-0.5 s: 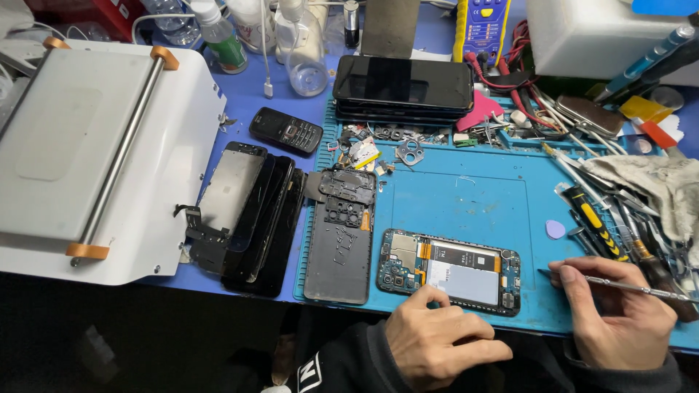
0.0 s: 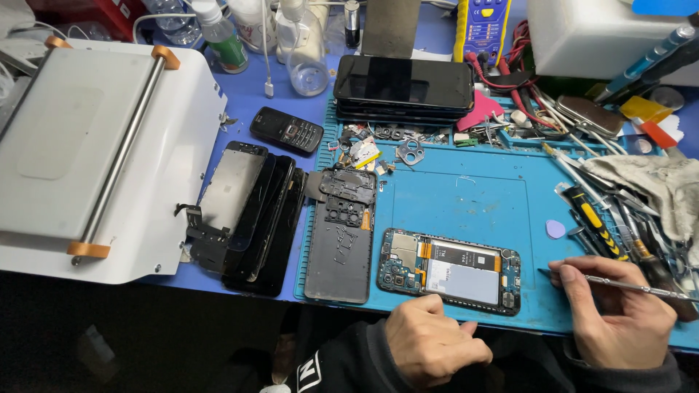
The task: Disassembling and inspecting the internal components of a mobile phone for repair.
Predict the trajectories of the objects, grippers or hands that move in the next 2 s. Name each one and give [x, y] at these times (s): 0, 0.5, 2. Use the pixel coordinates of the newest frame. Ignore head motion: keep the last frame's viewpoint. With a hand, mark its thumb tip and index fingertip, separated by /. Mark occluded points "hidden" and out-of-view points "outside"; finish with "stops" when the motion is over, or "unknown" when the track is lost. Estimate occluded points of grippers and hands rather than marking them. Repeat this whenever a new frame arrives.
left hand: [475, 338]/[473, 357] [470, 348]/[489, 343] [487, 360]/[505, 348]

